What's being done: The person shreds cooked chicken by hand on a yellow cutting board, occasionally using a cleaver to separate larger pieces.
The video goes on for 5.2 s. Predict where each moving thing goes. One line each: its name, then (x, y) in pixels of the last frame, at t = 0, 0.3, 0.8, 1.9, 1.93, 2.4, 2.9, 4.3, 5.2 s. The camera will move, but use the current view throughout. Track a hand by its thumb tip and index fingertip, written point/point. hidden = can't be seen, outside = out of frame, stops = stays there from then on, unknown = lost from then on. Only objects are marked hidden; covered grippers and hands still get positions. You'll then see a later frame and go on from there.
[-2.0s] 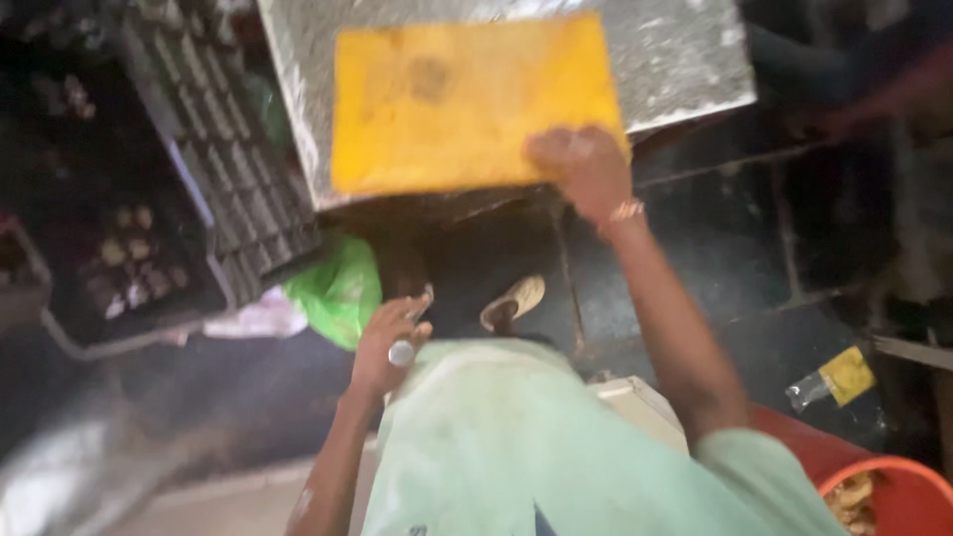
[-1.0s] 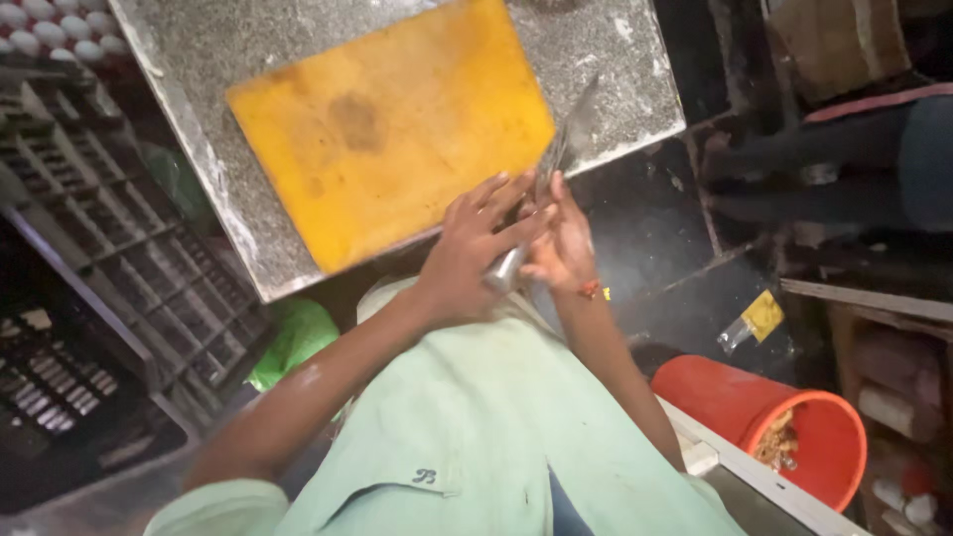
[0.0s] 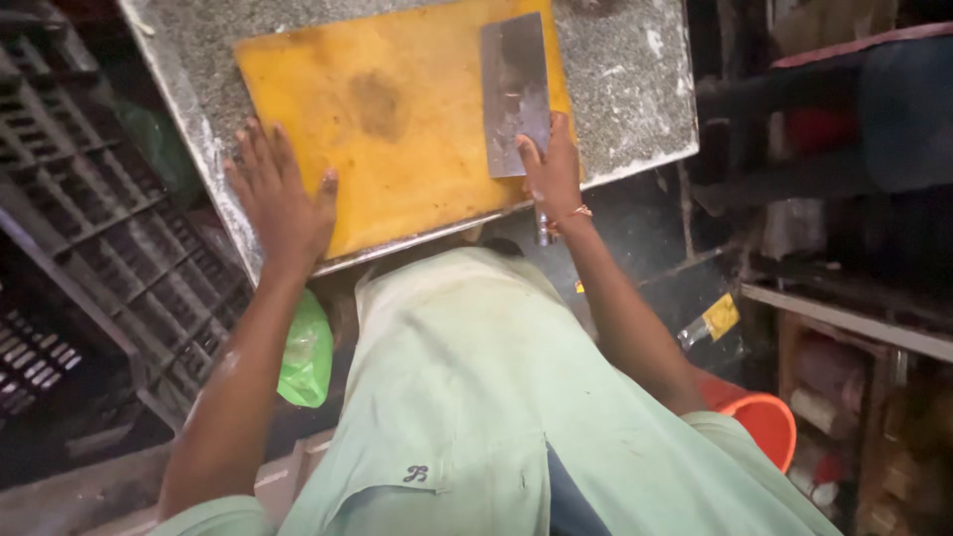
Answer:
yellow cutting board: (410, 122) (397, 111) (415, 100) (415, 100) (415, 100) (415, 100) (415, 100) (415, 100) (384, 164)
steel cleaver: (517, 107) (576, 88) (482, 68) (343, 89) (314, 94) (555, 91) (505, 128) (483, 223) (600, 210)
left hand: (332, 174)/(270, 124) (329, 174)/(262, 129) (303, 167)/(240, 130) (320, 198)/(271, 158) (317, 199)/(270, 160) (324, 305)/(288, 289) (343, 374)/(316, 361) (342, 132)/(321, 119) (383, 149)/(348, 83)
right hand: (521, 145)/(538, 127) (566, 129)/(590, 112) (484, 107)/(518, 56) (356, 136)/(343, 101) (345, 139)/(342, 98) (544, 117)/(584, 87) (510, 138)/(537, 96) (497, 263)/(507, 219) (604, 276)/(624, 251)

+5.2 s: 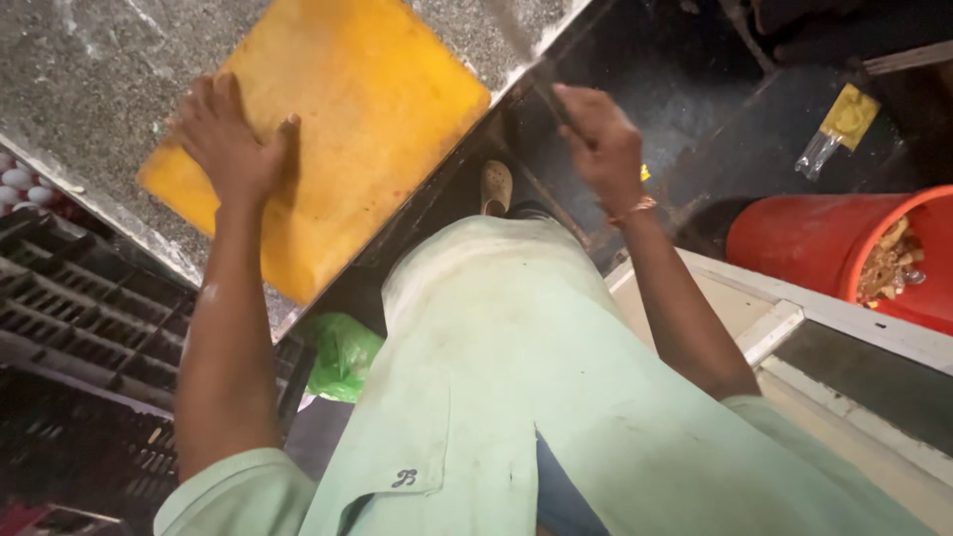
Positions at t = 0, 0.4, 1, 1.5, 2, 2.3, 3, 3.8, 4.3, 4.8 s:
yellow cutting board: (320, 134) (322, 134) (318, 142) (326, 131) (313, 128) (335, 134) (324, 140) (327, 130) (337, 137) (319, 168)
steel cleaver: (521, 52) (417, 151) (526, 184) (404, 215) (506, 115) (379, 211) (524, 61) (609, 7) (595, 22) (582, 98)
left hand: (291, 119)/(224, 74) (298, 119)/(234, 79) (292, 110)/(227, 74) (289, 111)/(235, 75) (279, 113)/(224, 77) (289, 119)/(249, 85) (278, 116)/(245, 85) (436, 200)/(393, 140) (446, 204)/(400, 147) (429, 215)/(377, 168)
right hand: (570, 126)/(571, 84) (472, 163)/(435, 162) (566, 220)/(547, 207) (465, 223)/(429, 221) (586, 172)/(553, 140) (441, 212)/(425, 200) (554, 103)/(575, 104) (604, 28)/(605, 48) (586, 27)/(591, 40) (581, 138)/(591, 133)

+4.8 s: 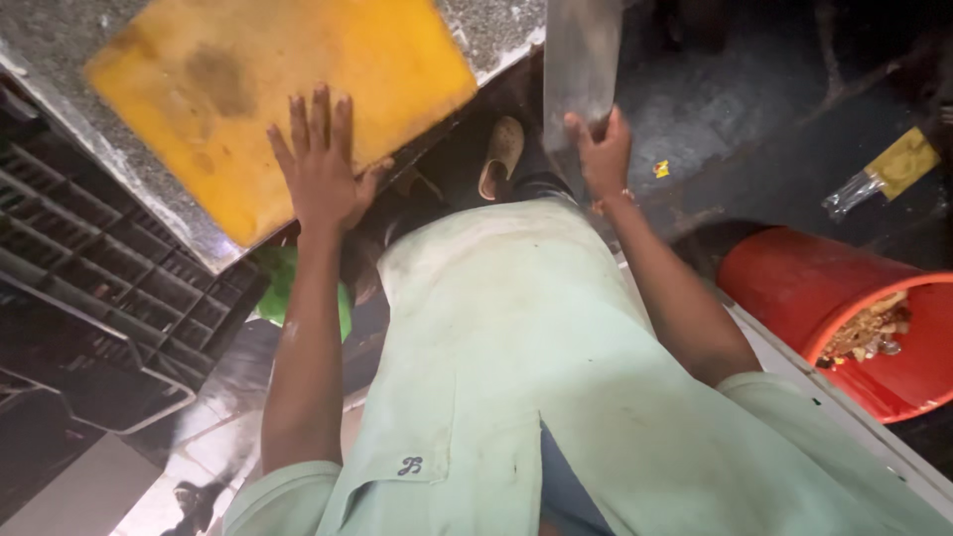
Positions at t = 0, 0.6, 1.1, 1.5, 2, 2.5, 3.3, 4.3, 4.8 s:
yellow cutting board: (283, 82) (274, 79) outside stops
steel cleaver: (581, 71) (563, 64) (568, 19) (588, 61) (571, 155) (502, 99) outside outside outside
left hand: (388, 160)/(342, 96) (390, 152)/(336, 94) (385, 158)/(333, 100) (381, 155)/(327, 93) (340, 99)/(348, 92) (408, 72)/(416, 74) (472, 57)/(462, 59) outside outside
right hand: (568, 115)/(584, 112) (584, 122)/(594, 112) (561, 61)/(574, 36) (575, 133)/(596, 119) (550, 207)/(562, 207) (475, 171)/(486, 161) outside outside outside

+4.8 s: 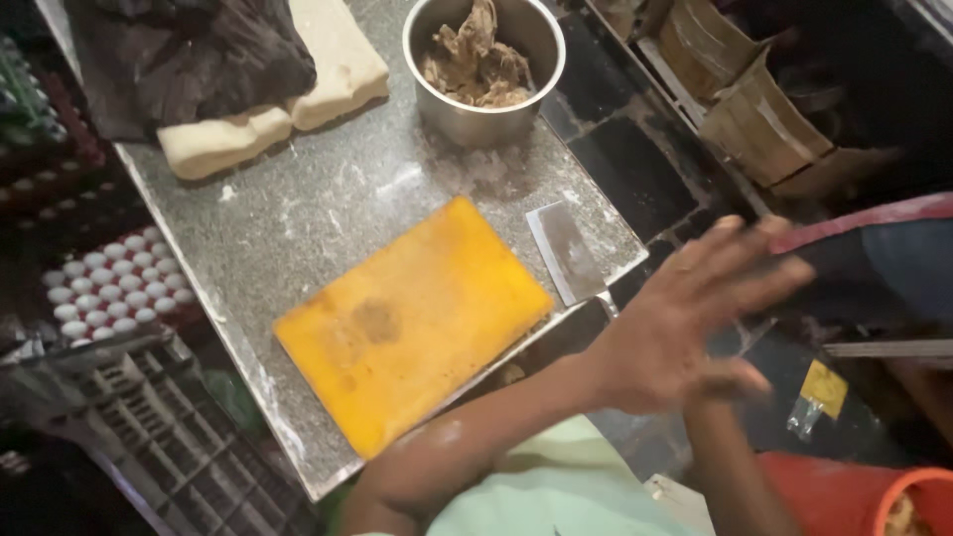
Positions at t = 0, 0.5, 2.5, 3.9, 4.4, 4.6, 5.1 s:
large cooked chicken piece: hidden hidden hidden (456, 429) (450, 424) (447, 421) (448, 409)
left hand: (712, 351)/(738, 256) (503, 258)/(527, 252) (460, 302)/(424, 276) (474, 453)/(462, 467) (469, 458)/(439, 442) (461, 457)/(444, 449) (425, 441)/(410, 439)
right hand: (645, 274)/(612, 249) (645, 291)/(656, 234) outside (470, 428)/(439, 398) (472, 440)/(436, 403) (470, 428)/(434, 403) (455, 398)/(446, 379)

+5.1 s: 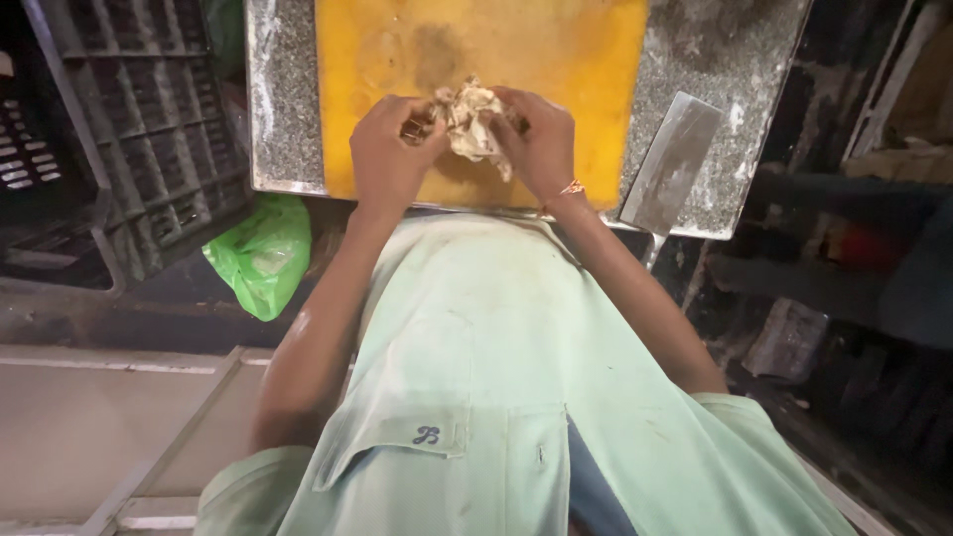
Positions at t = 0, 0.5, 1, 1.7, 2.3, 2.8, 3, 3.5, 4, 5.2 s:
large cooked chicken piece: (474, 122) (521, 86) (527, 77) (527, 77) (527, 77) (527, 77) (527, 77) (527, 77) (505, 72) (436, 92)
small chicken bone: (423, 122) (389, 111) (441, 129) (437, 125) (499, 141) (647, 36) hidden hidden hidden hidden
left hand: (441, 124)/(429, 111) (407, 111)/(401, 105) (449, 134)/(452, 124) (443, 129)/(438, 104) (494, 163)/(498, 148) (460, 140)/(459, 139) (422, 141)/(416, 129) (440, 155)/(438, 135) (489, 93)/(470, 51) (408, 112)/(390, 89)
right hand: (489, 119)/(496, 94) (538, 117)/(556, 73) (474, 141)/(481, 101) (518, 128)/(525, 127) (492, 147)/(498, 137) (653, 57)/(665, 50) unknown

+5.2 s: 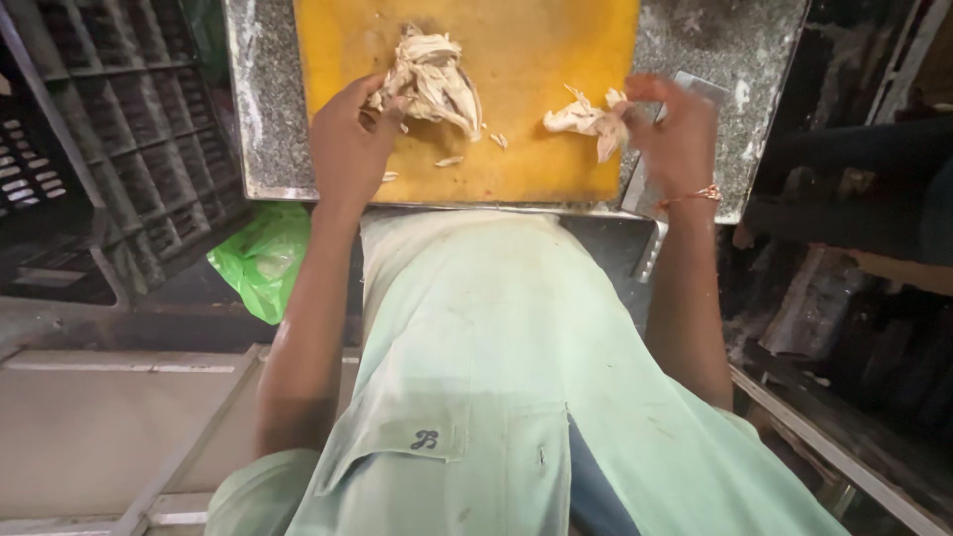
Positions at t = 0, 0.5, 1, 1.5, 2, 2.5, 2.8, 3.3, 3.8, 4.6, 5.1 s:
large cooked chicken piece: (429, 83) (429, 84) (435, 78) (435, 76) (435, 77) (422, 61) (428, 62) (428, 59) (426, 59) (442, 90) (421, 67)
strip of chicken meat: (591, 121) (563, 111) (625, 94) (550, 109) stops
left hand: (402, 106)/(381, 83) (385, 99)/(368, 80) (375, 98)/(366, 79) (408, 103)/(379, 82) (392, 113)/(377, 80) (401, 110)/(389, 74) (400, 92)/(397, 77) (399, 96)/(395, 80) (400, 102)/(394, 83) (399, 94)/(387, 84) (388, 96)/(380, 104)
right hand: (615, 110)/(627, 84) (554, 116)/(564, 108) (602, 110)/(621, 94) (567, 120)/(575, 101) (493, 119)/(493, 96) (418, 116)/(431, 110) (413, 120)/(429, 108) (421, 117)/(420, 94) (420, 99)/(424, 95) outside (641, 200)/(676, 186)

